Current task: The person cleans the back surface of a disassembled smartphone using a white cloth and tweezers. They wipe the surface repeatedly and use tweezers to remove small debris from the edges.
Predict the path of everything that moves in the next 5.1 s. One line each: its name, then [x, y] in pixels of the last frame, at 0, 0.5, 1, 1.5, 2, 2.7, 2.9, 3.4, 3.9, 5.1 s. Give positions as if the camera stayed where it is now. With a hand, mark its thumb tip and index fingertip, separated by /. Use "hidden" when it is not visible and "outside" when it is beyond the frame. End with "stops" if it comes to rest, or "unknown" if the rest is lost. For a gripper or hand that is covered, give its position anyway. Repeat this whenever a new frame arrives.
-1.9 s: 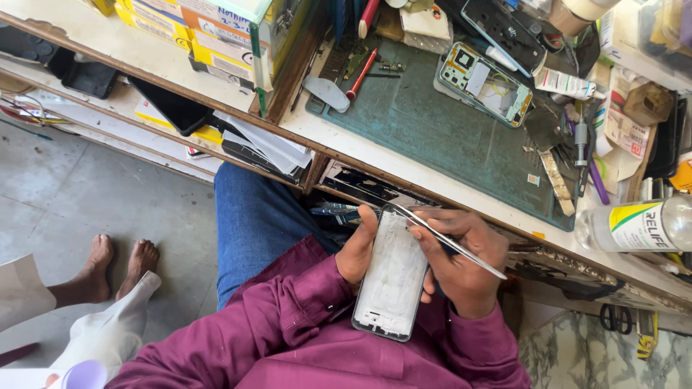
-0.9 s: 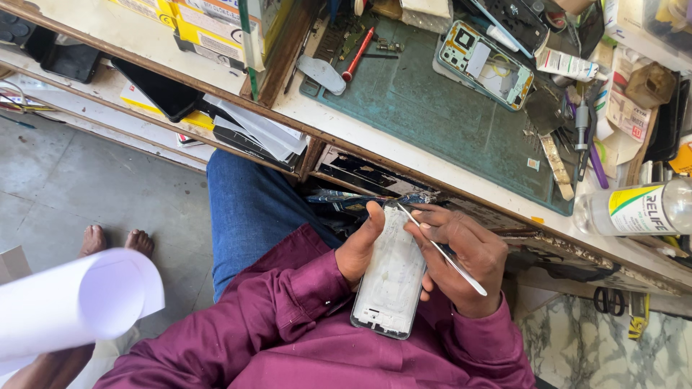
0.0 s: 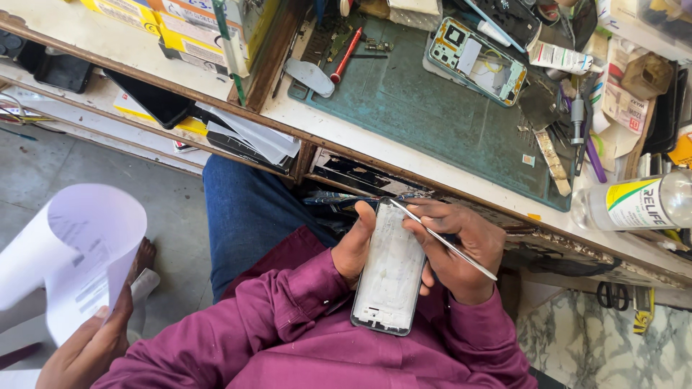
metal tweezers: [443, 240] [471, 232] [487, 235] [478, 245] [491, 242] [491, 239] [479, 235] [460, 238] stops
left hand: [354, 206]/[433, 240] [349, 195]/[427, 234] [346, 188]/[435, 198] [350, 184]/[430, 209] [353, 182]/[436, 198] [351, 181]/[432, 191] [349, 180]/[429, 190] [358, 186]/[439, 232] [351, 189]/[435, 198] [405, 247]/[430, 189]
right hand: [410, 227]/[428, 223] [440, 218]/[456, 213] [457, 221]/[473, 217] [454, 225]/[466, 220] [465, 223]/[474, 216] [461, 222]/[468, 209] [451, 225]/[452, 205] [428, 225]/[427, 210] [427, 228]/[426, 214] [424, 226]/[427, 218]

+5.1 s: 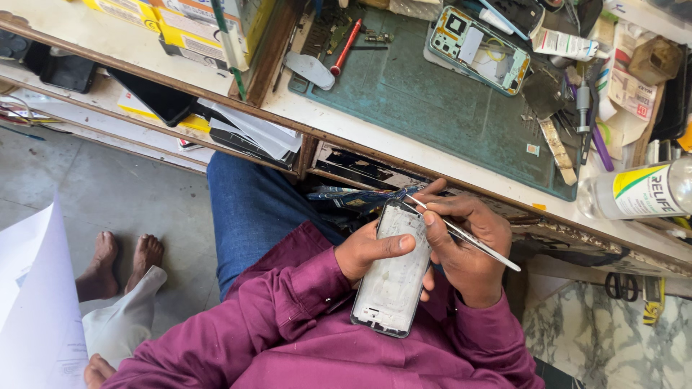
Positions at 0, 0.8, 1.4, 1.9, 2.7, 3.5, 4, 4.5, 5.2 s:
metal tweezers: [462, 232] [464, 227] [464, 232] [463, 229] [465, 225] [449, 224] [448, 228] [442, 238] [536, 228]
left hand: [409, 239]/[434, 180] [412, 246]/[431, 178] [415, 245]/[433, 183] [420, 252]/[433, 181] [418, 250]/[431, 181] [419, 253]/[431, 236] [340, 185]/[428, 179] [336, 190]/[426, 181] [343, 184]/[428, 178]
right hand: [429, 218]/[431, 210] [435, 214]/[437, 207] [429, 217]/[434, 209] [425, 217]/[431, 207] [431, 215]/[435, 206] [412, 218]/[416, 206] [411, 219]/[415, 206] [402, 230]/[412, 219] [506, 201]/[490, 203]

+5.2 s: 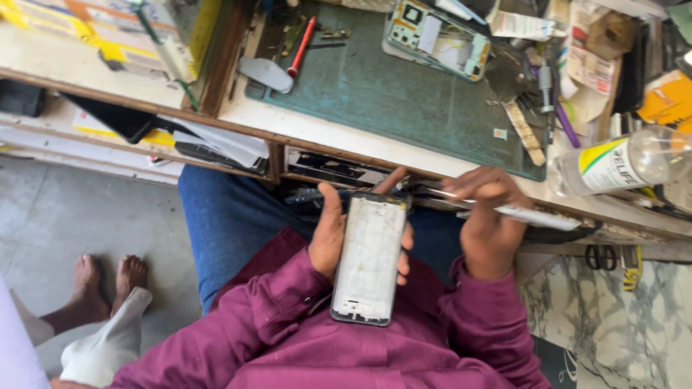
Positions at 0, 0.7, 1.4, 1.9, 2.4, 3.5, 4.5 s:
smartphone frame with silver-white plate: [370, 259] [372, 253] [378, 231] [367, 236] [365, 239] [371, 248] [371, 249]
metal tweezers: [503, 210] [453, 113] stops
left hand: [315, 181]/[402, 169] [351, 187]/[406, 188] [356, 164]/[402, 174] [342, 176]/[396, 171] [341, 184]/[395, 196] [351, 194]/[390, 209] [353, 195]/[389, 206]
right hand: [475, 185]/[460, 189] [500, 102]/[505, 101] [475, 119]/[473, 117] [470, 141]/[469, 138] [394, 185]/[391, 167] [370, 192]/[372, 182] [374, 203]/[376, 193]

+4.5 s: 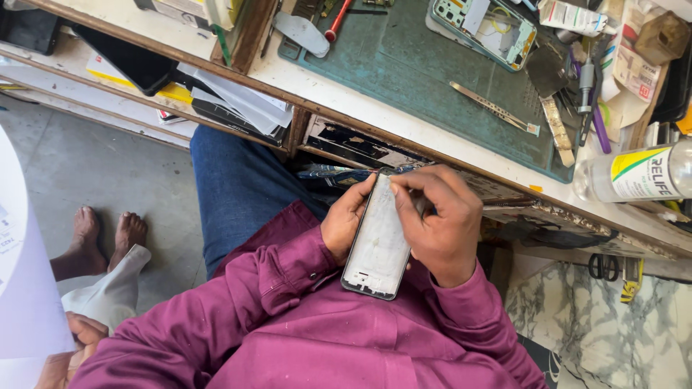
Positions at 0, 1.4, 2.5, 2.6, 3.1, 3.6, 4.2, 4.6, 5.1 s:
left hand: [368, 179]/[404, 195] [371, 178]/[406, 196] [375, 179]/[420, 215] [375, 179]/[422, 215] [376, 179]/[421, 213] [376, 178]/[423, 208] [371, 173]/[426, 197] [371, 171]/[429, 179] [372, 168]/[430, 175]
right hand: [396, 189]/[400, 178] [387, 193]/[395, 187] [397, 185]/[403, 178] [398, 180]/[404, 175] [399, 183]/[405, 178] [402, 177]/[408, 172] [435, 178]/[437, 172] [444, 183]/[445, 173] [447, 182]/[449, 166]

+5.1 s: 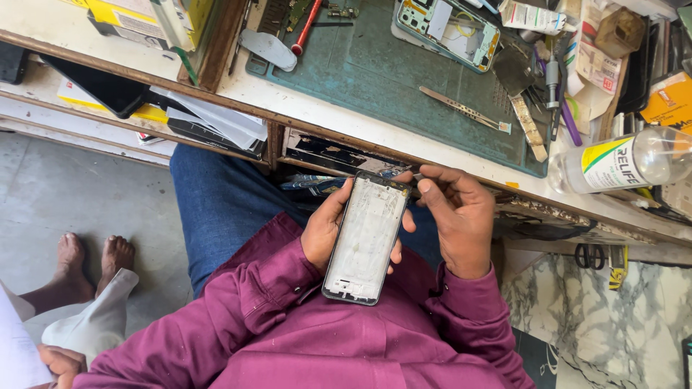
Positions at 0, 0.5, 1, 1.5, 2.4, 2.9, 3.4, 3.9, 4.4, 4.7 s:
smartphone frame with silver-white plate: [367, 239] [362, 238] [362, 236] [364, 239] [364, 239] [364, 232] [376, 228] stops
left hand: [348, 175]/[405, 178] [346, 178]/[400, 208] [340, 180]/[383, 192] [327, 172]/[397, 190] [316, 167]/[404, 178] [326, 168]/[392, 166] [343, 187]/[376, 169] [329, 181]/[380, 183] [339, 187]/[377, 180] [338, 185]/[375, 179]
right hand: [422, 184]/[423, 168] [398, 193]/[400, 183] [382, 235]/[380, 228] [380, 239]/[384, 241] [383, 234]/[387, 223] [395, 214]/[402, 201] [372, 191]/[374, 180] [361, 188]/[366, 180] [351, 195]/[357, 189] [361, 187]/[366, 183]

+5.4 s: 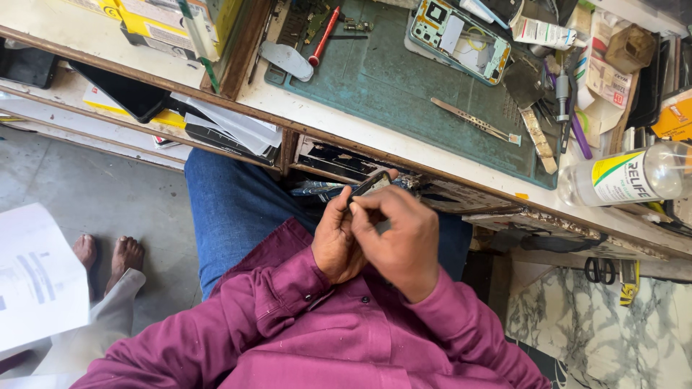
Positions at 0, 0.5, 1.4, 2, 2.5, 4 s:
left hand: [344, 187]/[389, 177] [349, 201]/[372, 184] [351, 195]/[385, 186] [351, 200]/[379, 189] [351, 198]/[384, 187] [332, 182]/[389, 182]
right hand: [354, 205]/[362, 200] [364, 197]/[371, 193] [366, 194]/[374, 195] [359, 202]/[367, 200] [363, 194]/[373, 196] [399, 191]/[401, 181]

